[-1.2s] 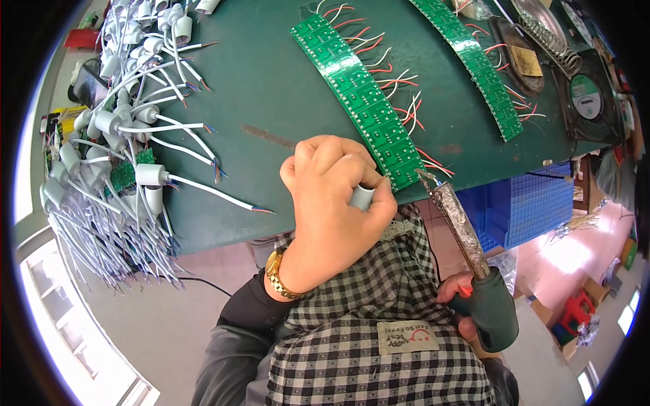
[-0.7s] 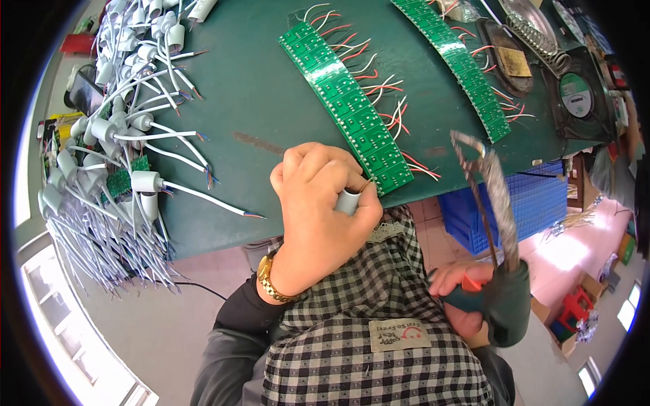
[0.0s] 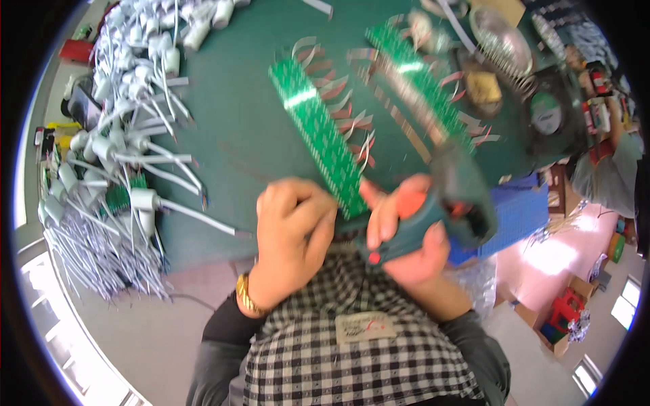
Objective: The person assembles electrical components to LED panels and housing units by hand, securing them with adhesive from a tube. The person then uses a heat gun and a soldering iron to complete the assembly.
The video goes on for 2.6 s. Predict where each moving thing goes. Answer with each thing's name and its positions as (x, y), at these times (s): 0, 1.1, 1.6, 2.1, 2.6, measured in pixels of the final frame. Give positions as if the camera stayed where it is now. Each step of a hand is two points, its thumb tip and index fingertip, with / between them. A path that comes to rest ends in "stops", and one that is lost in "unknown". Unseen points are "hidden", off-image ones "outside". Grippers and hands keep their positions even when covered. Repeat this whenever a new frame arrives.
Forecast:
white lamp socket with cable: hidden (292, 198) (301, 216) (305, 211) hidden
left hand: (326, 218)/(331, 208) (305, 216)/(310, 207) (311, 206)/(311, 203) stops
right hand: (442, 235)/(400, 182) (389, 234)/(371, 189) (400, 250)/(384, 185) (402, 266)/(384, 202) (393, 316)/(393, 285)

